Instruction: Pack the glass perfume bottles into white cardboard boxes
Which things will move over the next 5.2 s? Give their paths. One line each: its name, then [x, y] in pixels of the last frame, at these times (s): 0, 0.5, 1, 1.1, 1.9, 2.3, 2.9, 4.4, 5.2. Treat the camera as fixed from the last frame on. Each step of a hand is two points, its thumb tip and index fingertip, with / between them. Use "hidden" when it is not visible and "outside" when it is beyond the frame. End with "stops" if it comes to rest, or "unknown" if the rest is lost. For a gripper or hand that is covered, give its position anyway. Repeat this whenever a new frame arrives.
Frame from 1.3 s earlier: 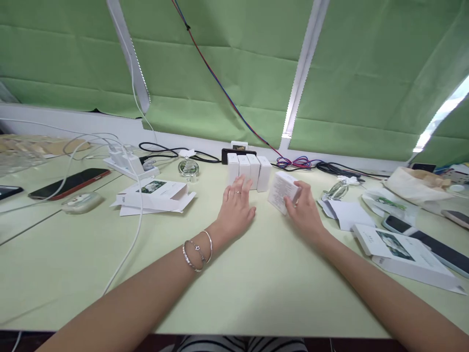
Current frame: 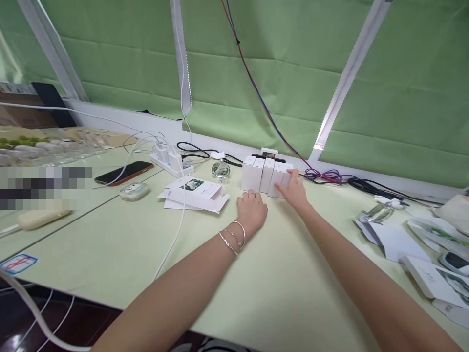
white box with green picture: [195, 191] [195, 190] [285, 203] [286, 209] [288, 214] [290, 215] [286, 214] [286, 214] [279, 215]
left hand: [264, 204]/[256, 198] [269, 205]/[264, 199] [272, 201]/[271, 198] [263, 200]/[266, 197] [287, 226]/[285, 203] [287, 225]/[286, 204] [285, 225]/[286, 205] [288, 227]/[284, 204] [277, 199]/[273, 196]
right hand: [278, 183]/[286, 173] [211, 202]/[217, 208] [322, 207]/[320, 211] [322, 212]/[320, 219] [314, 215]/[305, 211] [320, 232]/[308, 208] [314, 232]/[309, 204] [311, 229]/[305, 204] [307, 220]/[301, 202]

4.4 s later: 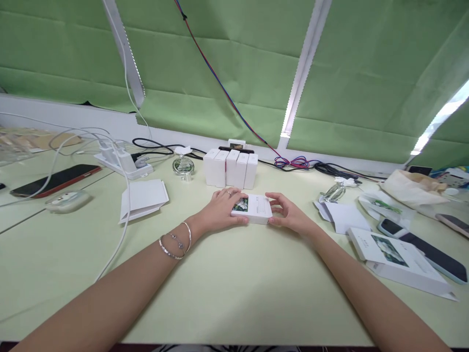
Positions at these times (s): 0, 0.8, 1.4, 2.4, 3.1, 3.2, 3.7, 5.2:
white box with green picture: [251, 207] [254, 194] [252, 198] [249, 195] [249, 204] [258, 200] [280, 191] [289, 186]
white cardboard insert: [144, 199] [144, 199] [144, 199] [144, 199] [144, 199] [144, 199] [185, 199] [239, 216]
left hand: [250, 221]/[248, 198] [237, 194]/[237, 191] [239, 196]/[239, 193] [238, 197]/[238, 194] [225, 192]/[218, 178] [200, 190]/[186, 176] [200, 203]/[189, 190] [243, 236]/[246, 201]
right hand: [269, 220]/[267, 196] [267, 211]/[263, 194] [265, 221]/[264, 196] [267, 223]/[264, 213] [262, 226]/[254, 211] [269, 222]/[262, 208] [287, 210]/[284, 199] [257, 228]/[253, 208]

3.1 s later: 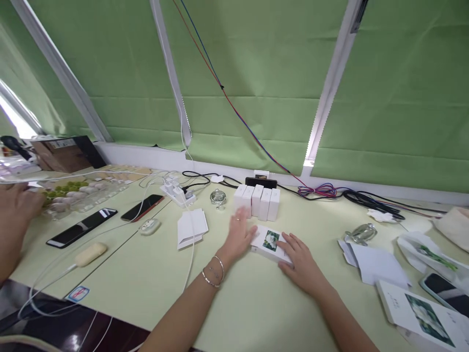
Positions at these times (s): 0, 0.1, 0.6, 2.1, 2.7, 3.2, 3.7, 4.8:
white box with green picture: [273, 244] [281, 240] [302, 232] [309, 233] stops
white cardboard insert: [192, 227] [192, 227] [222, 226] [265, 249] [267, 253] [268, 254] [268, 254] [274, 239]
left hand: [253, 226]/[247, 210] [233, 220]/[222, 207] [232, 232]/[224, 217] [267, 270]/[270, 234] [271, 275]/[276, 241] [272, 274]/[276, 240] [270, 274]/[277, 241] [260, 238]/[261, 224]
right hand: [285, 261]/[278, 244] [291, 257]/[285, 241] [310, 247]/[306, 234] [280, 265]/[277, 242] [279, 275]/[279, 239] [280, 271]/[278, 238] [279, 277]/[278, 240] [286, 258]/[287, 236]

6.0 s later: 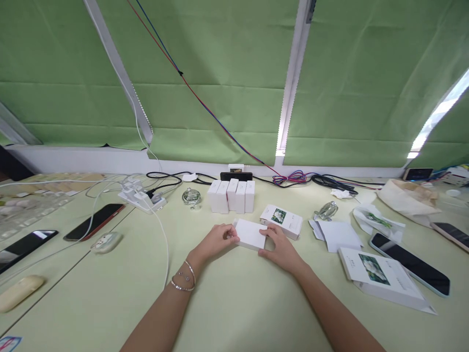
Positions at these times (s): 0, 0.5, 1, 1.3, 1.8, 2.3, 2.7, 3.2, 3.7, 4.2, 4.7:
white box with green picture: [281, 220] [281, 220] [281, 220] [281, 220] [280, 219] [272, 231] [268, 228] [260, 242] [259, 244] [276, 224] [277, 227]
white cardboard insert: [250, 235] [250, 235] [246, 242] [245, 244] [246, 244] [233, 233] [228, 232] [220, 233] [220, 233] [237, 232] [235, 236]
left hand: [238, 238]/[235, 241] [238, 239]/[235, 240] [245, 256]/[246, 228] [246, 261]/[247, 231] [244, 259]/[246, 232] [231, 245]/[231, 223] [241, 235]/[247, 226] [251, 260]/[257, 229] [253, 269]/[258, 245] [241, 249]/[236, 214] [231, 251]/[230, 223]
right hand: [261, 251]/[260, 233] [261, 252]/[259, 234] [259, 260]/[255, 239] [260, 262]/[255, 238] [283, 227]/[287, 212] [280, 244]/[278, 224] [272, 244]/[273, 220] [262, 261]/[260, 229] [263, 265]/[259, 232] [277, 240]/[279, 215] [281, 243]/[278, 219]

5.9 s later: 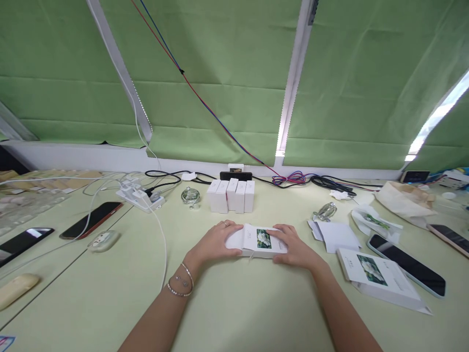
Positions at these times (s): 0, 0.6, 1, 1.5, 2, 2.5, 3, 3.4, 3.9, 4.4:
white box with green picture: [265, 242] [265, 236] [264, 237] [261, 239] [256, 241] [274, 222] [274, 221] [278, 222] stops
coiled silvery cable: [191, 196] [191, 196] [191, 196] [191, 196] [191, 196] [191, 196] [182, 190] [250, 242] [255, 248] [257, 244]
small clear band: [194, 206] [194, 206] [194, 206] [194, 206] [194, 206] [194, 206] [194, 206] [194, 206] [194, 206] [224, 223]
left hand: [241, 253]/[243, 227] [244, 239]/[240, 217] [243, 240]/[250, 245] [247, 248]/[251, 250] [256, 275]/[261, 251] [186, 195]/[179, 184] [184, 195]/[174, 190] [243, 243]/[244, 234] [202, 205]/[193, 194] [221, 227]/[228, 223]
right hand: [275, 261]/[267, 233] [275, 252]/[270, 228] [276, 253]/[270, 229] [272, 257]/[267, 231] [266, 256]/[262, 232] [282, 234]/[280, 219] [280, 228]/[277, 219] [257, 253]/[256, 232] [259, 253]/[253, 241] [261, 249]/[256, 235]

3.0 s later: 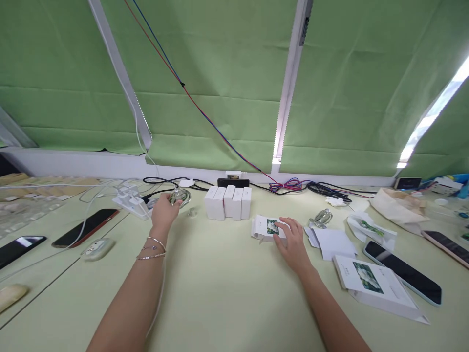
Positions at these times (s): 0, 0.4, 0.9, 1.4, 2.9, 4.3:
coiled silvery cable: [180, 198] [246, 250] [251, 255] [253, 252] [251, 257] [252, 256]
small clear band: [191, 212] [191, 212] [191, 212] [220, 231] hidden hidden
left hand: [181, 203]/[172, 197] [239, 251]/[240, 242] [199, 213]/[190, 202] [217, 235]/[225, 231] [250, 248]/[252, 242] [249, 249]/[247, 240]
right hand: [276, 235]/[273, 226] [253, 261]/[252, 239] [255, 261]/[249, 249] [257, 257]/[252, 242] [252, 264]/[246, 249] [252, 265]/[246, 248]

